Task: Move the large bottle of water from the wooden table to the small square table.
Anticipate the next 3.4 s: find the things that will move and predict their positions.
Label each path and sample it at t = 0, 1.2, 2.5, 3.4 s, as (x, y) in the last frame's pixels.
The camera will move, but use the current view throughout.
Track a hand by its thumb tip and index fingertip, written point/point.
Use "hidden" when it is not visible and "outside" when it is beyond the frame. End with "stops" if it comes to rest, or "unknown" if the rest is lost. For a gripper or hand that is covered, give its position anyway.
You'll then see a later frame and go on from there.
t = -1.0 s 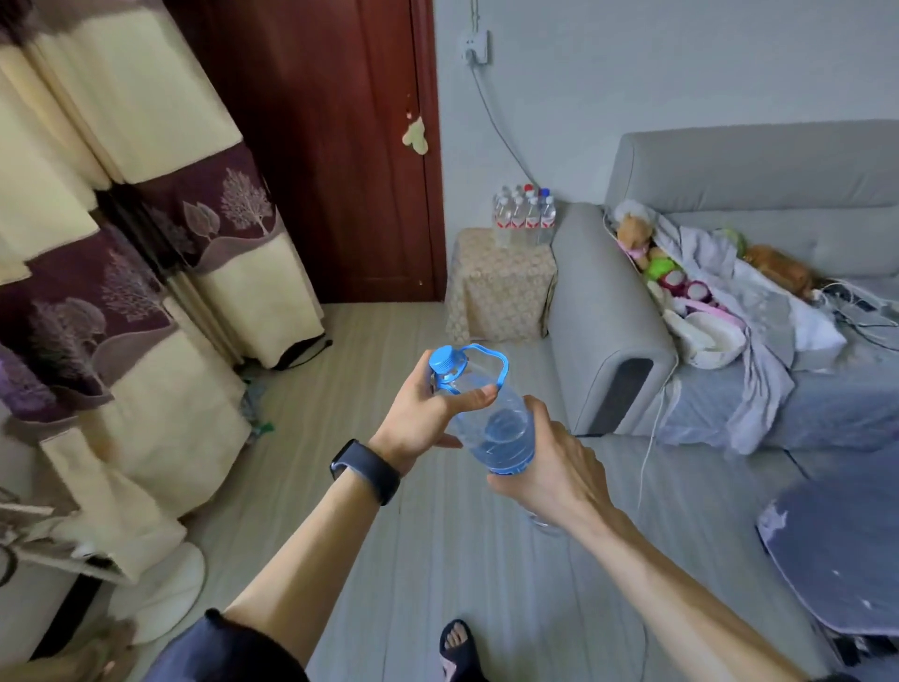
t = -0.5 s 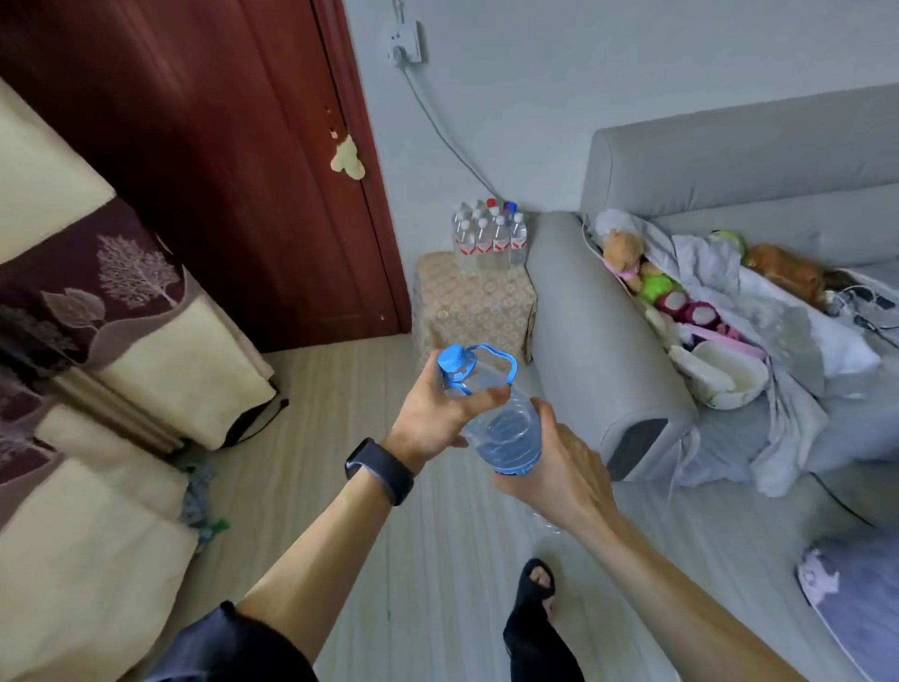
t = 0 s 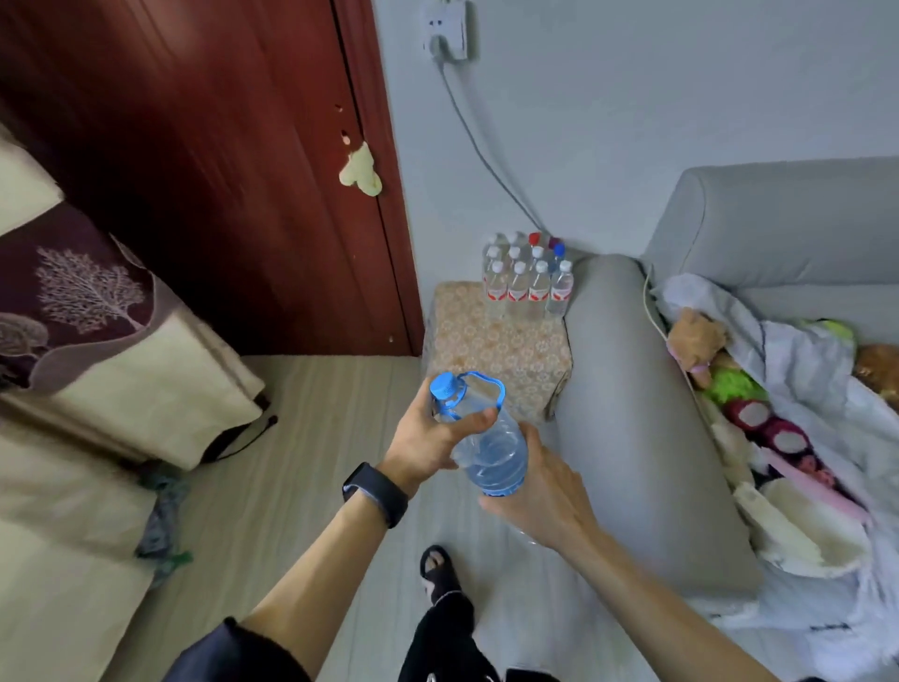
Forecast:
large clear water bottle with blue cap and handle: (489, 450) (487, 260) (465, 238) (474, 227)
left hand: (497, 413)/(472, 391) (490, 246)/(478, 239) (469, 231)/(460, 230) (476, 220)/(465, 218)
right hand: (484, 489)/(508, 438) (483, 278)/(485, 270) (491, 257)/(497, 249) (490, 250)/(496, 245)

